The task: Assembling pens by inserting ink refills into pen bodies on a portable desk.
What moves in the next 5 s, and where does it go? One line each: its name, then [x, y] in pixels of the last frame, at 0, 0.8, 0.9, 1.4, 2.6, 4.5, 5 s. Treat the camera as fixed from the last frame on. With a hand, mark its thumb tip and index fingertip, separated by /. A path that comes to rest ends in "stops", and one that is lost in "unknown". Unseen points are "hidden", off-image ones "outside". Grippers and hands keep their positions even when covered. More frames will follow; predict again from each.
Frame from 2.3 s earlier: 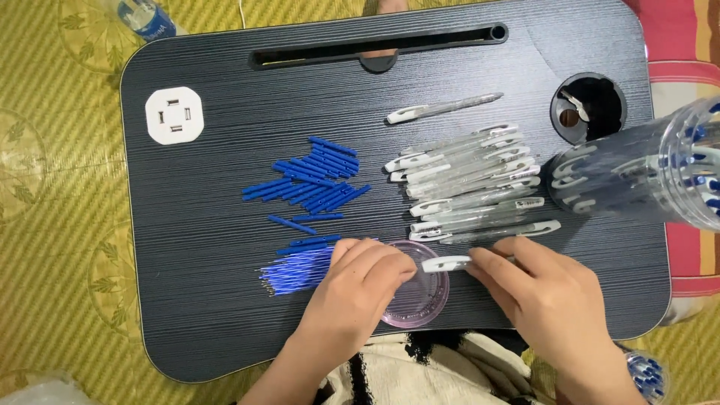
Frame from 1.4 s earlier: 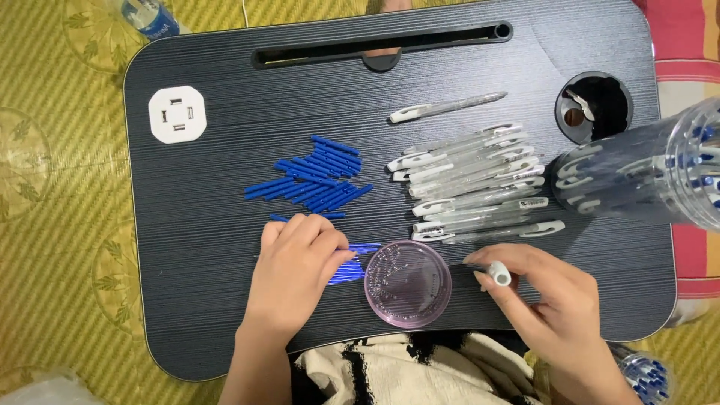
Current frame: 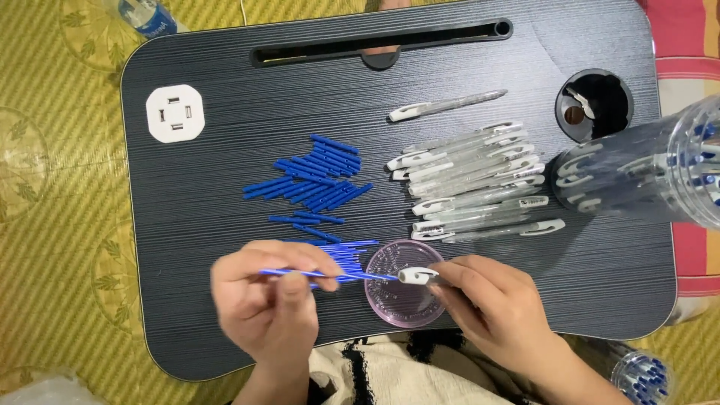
clear pen body with white cap: [441, 278] [463, 275] [463, 275] [444, 283] [442, 315] hidden hidden
short blue plastic tube: hidden [320, 232] [321, 235] [341, 240] [393, 296] hidden hidden
left hand: [304, 275]/[278, 260] [313, 246]/[310, 234] [313, 245]/[309, 237] [355, 262]/[351, 240] [386, 297]/[386, 280] [395, 291]/[401, 271] [409, 290]/[424, 280]
right hand: [434, 288]/[434, 269] [459, 280]/[459, 269] [459, 281]/[459, 269] [438, 294]/[440, 279] [438, 323]/[424, 315] [601, 228]/[599, 233] [515, 255]/[529, 213]

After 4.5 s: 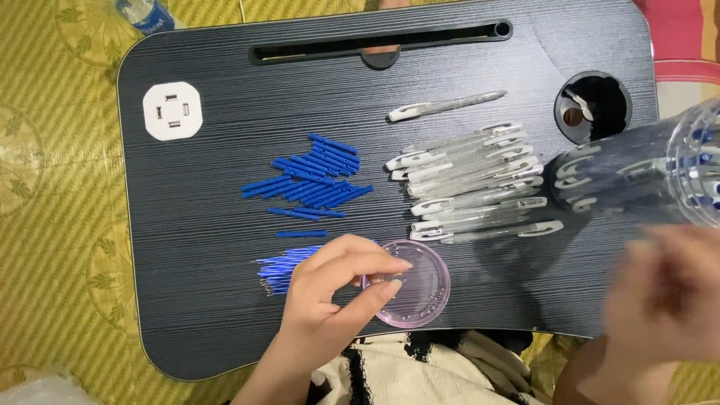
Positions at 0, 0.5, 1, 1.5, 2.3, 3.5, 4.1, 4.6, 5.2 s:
clear pen body with white cap: [503, 234] [513, 224] [590, 281] [478, 268] [503, 271] [442, 285] [463, 283] [448, 289] [443, 304]
short blue plastic tube: [302, 234] [302, 234] [302, 234] [302, 234] [302, 234] [302, 234] [306, 233] [335, 252] [388, 278]
left hand: [396, 292]/[402, 271] [409, 290]/[424, 280] [423, 285]/[418, 283] [406, 278]/[409, 275] [342, 257]/[337, 242] [371, 279]/[361, 260] [312, 242]/[313, 228] [345, 261]/[331, 233] [380, 281]/[370, 272]
right hand: [599, 228]/[597, 233] [513, 255]/[528, 213] [525, 290]/[520, 283] [486, 266]/[465, 237] [481, 272]/[475, 254] [432, 294]/[422, 265] [444, 284]/[442, 267] [431, 298]/[424, 276] [426, 314]/[415, 296]

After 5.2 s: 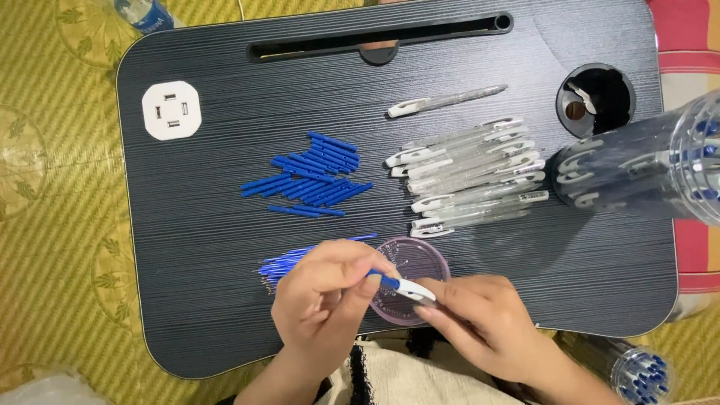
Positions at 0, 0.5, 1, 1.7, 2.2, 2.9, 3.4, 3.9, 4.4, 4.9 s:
clear pen body with white cap: [441, 304] [433, 330] [435, 303] [475, 273] hidden hidden hidden hidden hidden hidden
clear pen body with white cap: [475, 214] [475, 214] [475, 214] [475, 214] [475, 214] [475, 214] [493, 233] [487, 266] [479, 271] [474, 287]
left hand: [376, 281]/[365, 272] [388, 296]/[378, 291] [383, 289]/[369, 292] [372, 278]/[365, 267] [376, 289]/[360, 219] [373, 277]/[362, 223] [404, 272]/[399, 262] [422, 285]/[420, 278] [423, 295]/[421, 286] [391, 282]/[381, 265]
right hand: [424, 314]/[413, 296] [434, 334]/[409, 339] [431, 306]/[421, 281] [535, 286]/[537, 269] unknown

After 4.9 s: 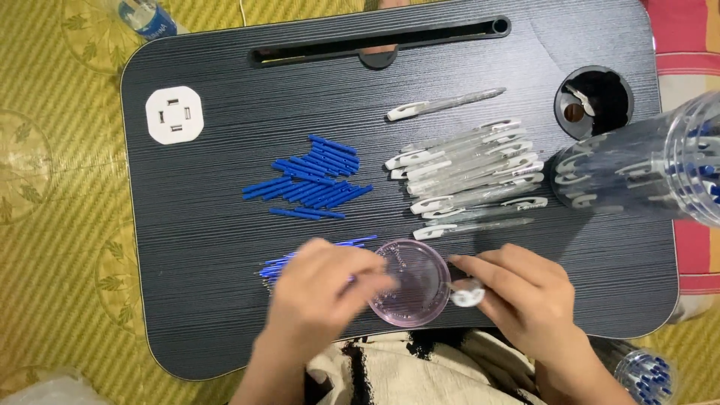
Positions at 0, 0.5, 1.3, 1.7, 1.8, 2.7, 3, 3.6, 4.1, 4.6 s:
clear pen body with white cap: [472, 287] [528, 284] [503, 270] [453, 289] [446, 291] [487, 264] [482, 264] [447, 281] [456, 328] [464, 325]
blue striped ink refill: hidden hidden [323, 247] [320, 266] [321, 267] hidden hidden hidden hidden hidden
short blue plastic tube: [294, 213] [294, 213] [294, 213] [294, 213] [294, 213] [296, 222] [300, 222] [389, 271] [387, 282] [386, 295]
left hand: [390, 282]/[380, 265] [342, 257]/[335, 235] [336, 249]/[328, 248] [293, 259]/[252, 236] [293, 260]/[253, 237] [299, 235]/[291, 219] [304, 232]/[298, 224] [376, 285]/[379, 277] [387, 328]/[389, 315] [360, 291]/[363, 281]
right hand: [460, 286]/[457, 259] [489, 274]/[482, 262] [474, 268]/[470, 255] [445, 291]/[432, 251] [439, 294]/[423, 257] [469, 263]/[465, 242] [464, 263]/[459, 246] [441, 286]/[430, 255] [456, 334]/[429, 337] [463, 323]/[430, 336]

